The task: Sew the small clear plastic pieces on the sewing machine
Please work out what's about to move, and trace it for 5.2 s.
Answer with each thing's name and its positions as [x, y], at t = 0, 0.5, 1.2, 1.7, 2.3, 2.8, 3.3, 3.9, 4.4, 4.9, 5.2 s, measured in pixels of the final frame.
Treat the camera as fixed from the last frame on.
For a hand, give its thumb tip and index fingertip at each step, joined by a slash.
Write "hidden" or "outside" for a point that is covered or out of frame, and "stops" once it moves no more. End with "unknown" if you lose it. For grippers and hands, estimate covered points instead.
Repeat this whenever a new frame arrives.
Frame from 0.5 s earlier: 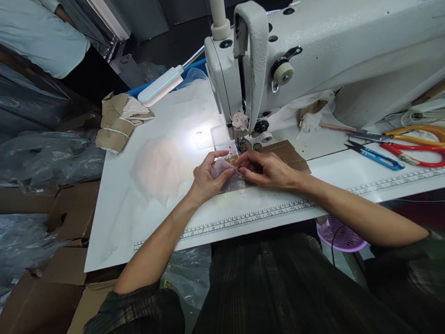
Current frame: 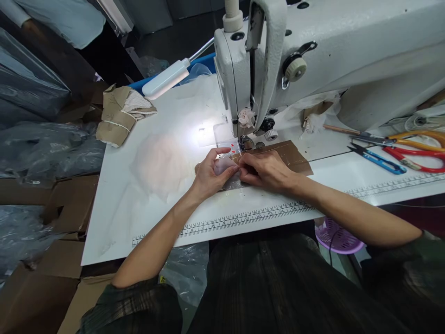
clear plastic piece: [228, 171] [229, 171] [233, 174] [228, 178] [221, 187] [232, 169] [224, 167] [230, 172] [230, 171] [227, 171] [227, 169]
right hand: [243, 171]/[243, 173] [249, 167]/[251, 166] [247, 184]/[255, 184] [254, 193]/[253, 193] [263, 162]/[264, 166] [261, 168]/[262, 168] [253, 168]/[257, 172] [260, 171]/[267, 178] [304, 255]/[305, 260] [282, 179]/[278, 182] [251, 162]/[237, 159]

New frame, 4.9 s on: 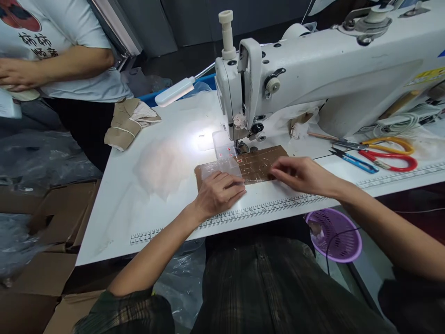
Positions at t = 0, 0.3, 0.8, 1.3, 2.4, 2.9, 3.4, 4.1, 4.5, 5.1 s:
clear plastic piece: [224, 170] [224, 169] [227, 169] [235, 172] stops
left hand: [244, 191]/[243, 192] [245, 195]/[243, 195] [235, 195]/[236, 193] [231, 167]/[230, 165] [234, 160]/[235, 153] [232, 158]/[236, 152] [233, 160]/[235, 151] stops
right hand: [272, 176]/[270, 180] [245, 163]/[233, 161] [248, 165]/[237, 162] [256, 172]/[241, 172] [250, 169]/[238, 166] stops

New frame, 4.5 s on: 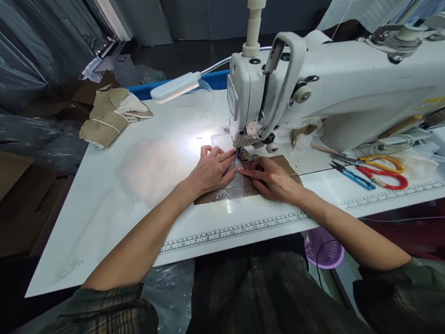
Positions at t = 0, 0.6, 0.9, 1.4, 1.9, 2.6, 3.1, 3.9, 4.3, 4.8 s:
clear plastic piece: [233, 181] [234, 181] [237, 177] [239, 178] [241, 174] [235, 173] [234, 166] [236, 166] [235, 164] [231, 159]
left hand: [236, 170]/[239, 160] [237, 169]/[237, 159] [238, 173]/[238, 171] [239, 172]/[238, 167] [238, 166]/[237, 158] [232, 185]/[234, 172] [238, 181]/[237, 182] [237, 181]/[240, 184] [241, 191]/[241, 186] [238, 193]/[240, 185]
right hand: [253, 180]/[240, 174] [253, 178]/[239, 173] [253, 178]/[239, 174] [253, 178]/[240, 169] [255, 175]/[244, 165] [245, 186]/[242, 186] [253, 172]/[252, 175] [253, 171]/[239, 166] stops

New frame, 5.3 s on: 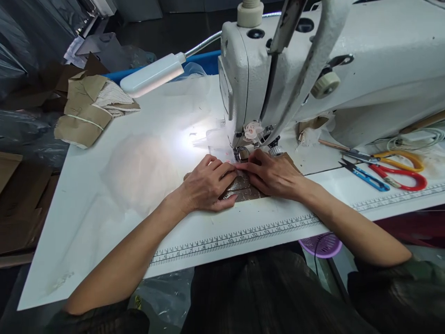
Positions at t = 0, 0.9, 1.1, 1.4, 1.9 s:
clear plastic piece: [224, 153] [217, 144] [217, 142] [216, 141] [205, 136]
left hand: [237, 195]/[237, 177] [235, 187]/[238, 162] [236, 187]/[238, 161] [237, 187]/[238, 158] [241, 183]/[234, 143]
right hand: [249, 175]/[237, 165] [252, 169]/[243, 161] [256, 152]/[252, 161] [259, 156]/[259, 147] [260, 158]/[258, 156]

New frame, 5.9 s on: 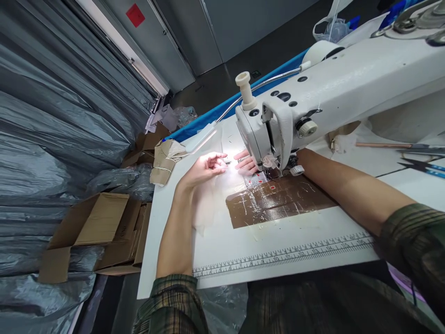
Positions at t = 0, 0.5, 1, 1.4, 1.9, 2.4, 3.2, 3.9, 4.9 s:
clear plastic piece: [226, 169] [224, 167] [247, 173] [261, 180] [259, 196] [253, 199] [260, 216] [257, 197] [258, 194]
blue thread snips: [427, 168] [427, 168] [427, 168] [415, 174] [402, 181] [273, 191] [275, 208] [348, 182] [339, 181]
left hand: [229, 172]/[228, 160] [222, 162]/[220, 149] [254, 179]/[252, 178] [268, 193]/[261, 198] [274, 210]/[273, 211] [271, 213]/[275, 209] [306, 269]/[315, 268] [264, 181]/[261, 175] [256, 176]/[259, 177]

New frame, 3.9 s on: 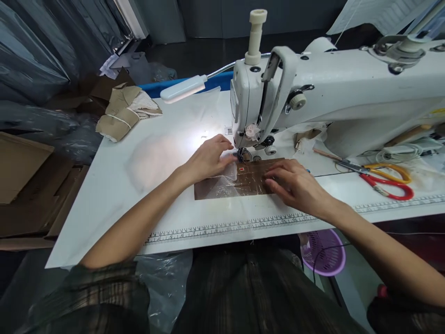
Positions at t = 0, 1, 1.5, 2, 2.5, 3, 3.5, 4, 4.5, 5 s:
clear plastic piece: [224, 174] [225, 173] [220, 167] [215, 161] [229, 181] [228, 180] [228, 181] [226, 183] [226, 181] [232, 176]

